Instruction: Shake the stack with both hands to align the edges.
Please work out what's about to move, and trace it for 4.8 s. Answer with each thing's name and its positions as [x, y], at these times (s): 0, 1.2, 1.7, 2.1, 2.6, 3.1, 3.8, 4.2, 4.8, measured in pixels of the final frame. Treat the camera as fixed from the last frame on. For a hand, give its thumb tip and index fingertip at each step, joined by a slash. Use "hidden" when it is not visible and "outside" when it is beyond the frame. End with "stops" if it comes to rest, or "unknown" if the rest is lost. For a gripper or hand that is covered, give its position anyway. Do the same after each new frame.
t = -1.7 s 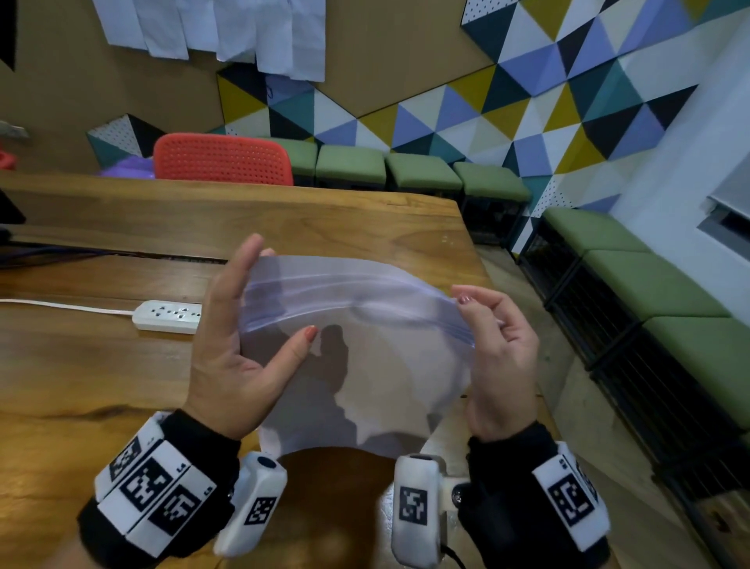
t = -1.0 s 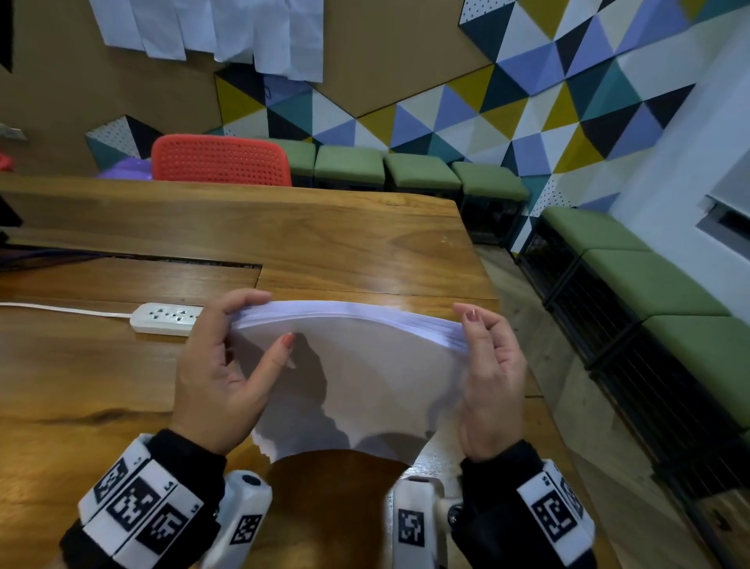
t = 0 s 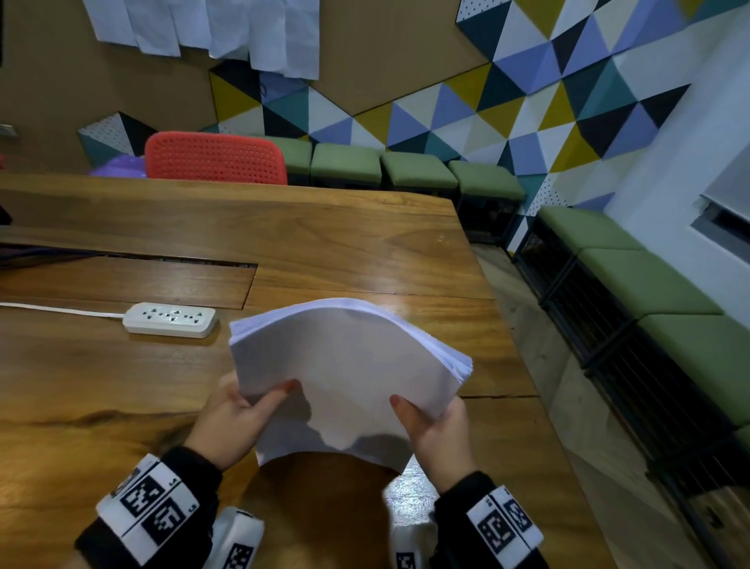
stack of white paper: [346, 378] [333, 391] [331, 387] [336, 387] [335, 385] [337, 381] [335, 386] [337, 388] [329, 397]
left hand: [295, 380]/[289, 363] [239, 317]/[229, 275] [231, 297]/[258, 294] [230, 296]/[268, 312] [224, 295]/[248, 305] [236, 282]/[268, 281] [290, 401]/[280, 340] [291, 379]/[275, 355] [224, 315]/[262, 305]
right hand: [389, 391]/[404, 380] [430, 356]/[440, 305] [431, 370]/[437, 321] [462, 347]/[440, 324] [454, 313]/[433, 314] [453, 322]/[426, 338] [384, 381]/[395, 366] [379, 395]/[397, 379] [441, 332]/[417, 322]

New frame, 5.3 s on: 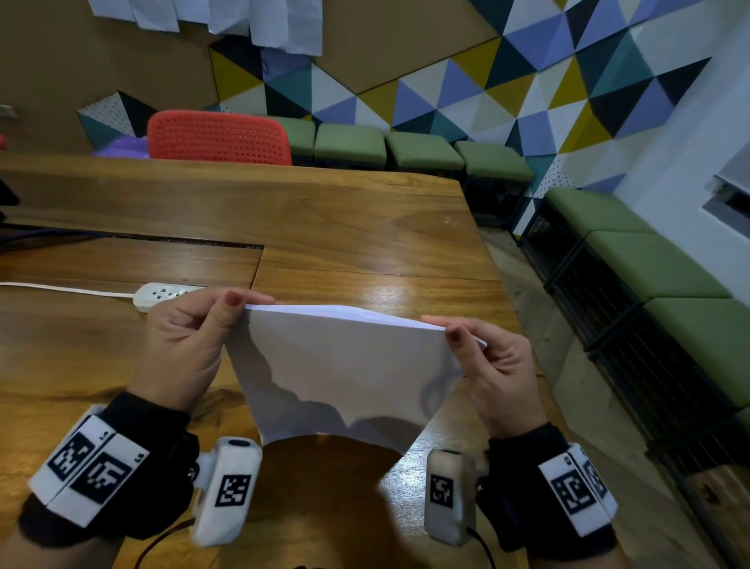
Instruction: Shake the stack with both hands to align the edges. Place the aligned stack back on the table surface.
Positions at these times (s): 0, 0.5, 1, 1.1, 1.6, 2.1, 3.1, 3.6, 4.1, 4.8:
stack of white paper: [345, 373] [346, 365] [336, 356] [315, 307] [361, 337] [344, 376] [340, 388] [343, 383] [339, 376] [334, 382]
left hand: [231, 291]/[274, 293] [294, 387]/[296, 327] [294, 356]/[298, 343] [281, 344]/[271, 312] [174, 312]/[219, 300] [284, 379]/[276, 371] [223, 333]/[227, 311] [223, 314]/[250, 318] [222, 326]/[232, 317] [244, 366]/[260, 348]
right hand: [459, 330]/[430, 322] [393, 370]/[396, 355] [392, 383]/[435, 343] [401, 387]/[472, 347] [460, 397]/[454, 360] [415, 415]/[419, 406] [463, 388]/[476, 339] [462, 360]/[454, 358] [446, 372]/[465, 330] [441, 361]/[435, 330]

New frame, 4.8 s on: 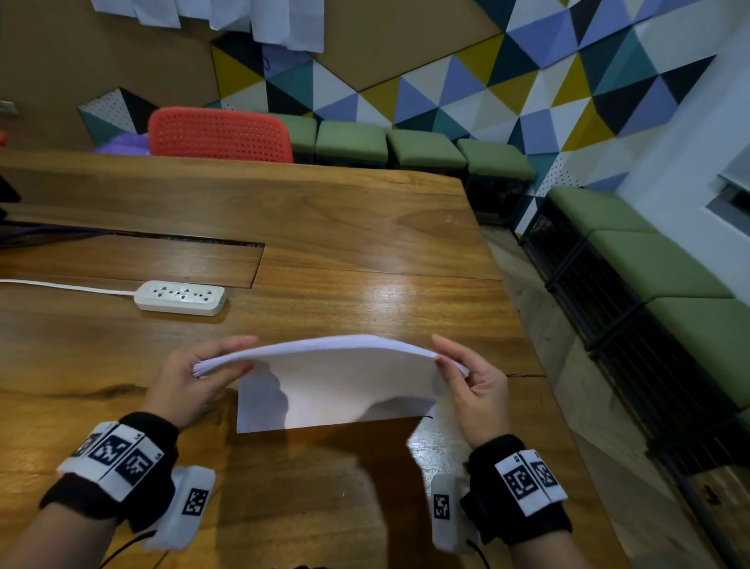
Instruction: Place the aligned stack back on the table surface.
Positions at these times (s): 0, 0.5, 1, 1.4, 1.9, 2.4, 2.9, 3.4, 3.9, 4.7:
stack of white paper: [334, 381] [331, 368] [338, 355] [343, 363] [334, 374] [360, 319] [354, 331] [348, 356] stops
left hand: [244, 365]/[260, 347] [248, 358]/[253, 338] [259, 370]/[256, 354] [268, 385]/[254, 360] [281, 381]/[273, 373] [278, 393]/[282, 350] [299, 372]/[298, 333] [308, 382]/[299, 371] [248, 254]/[262, 250] [250, 268]/[277, 256]
right hand: [442, 362]/[436, 330] [414, 378]/[418, 376] [408, 391]/[420, 397] [407, 406]/[423, 402] [425, 376]/[455, 363] [405, 347]/[405, 333] [407, 369]/[402, 355] [390, 399]/[387, 399] [465, 277]/[430, 282] [452, 297]/[430, 282]

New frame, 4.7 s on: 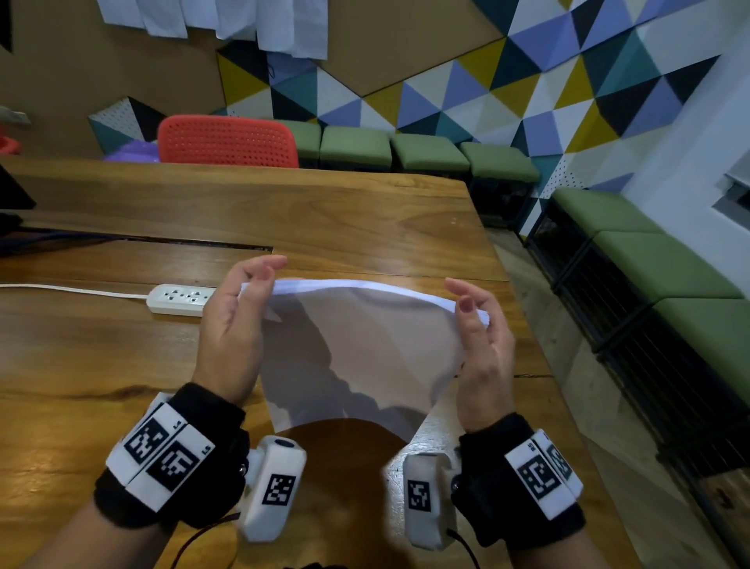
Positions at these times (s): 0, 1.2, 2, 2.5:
stack of white paper: [357, 354] [357, 350] [349, 368] [349, 407]
left hand: [266, 269]/[290, 257] [304, 374]/[304, 362] [287, 401]/[291, 383] [293, 413]/[285, 407]
right hand: [462, 295]/[439, 281] [396, 383]/[401, 371] [400, 406]/[401, 391] [404, 424]/[412, 433]

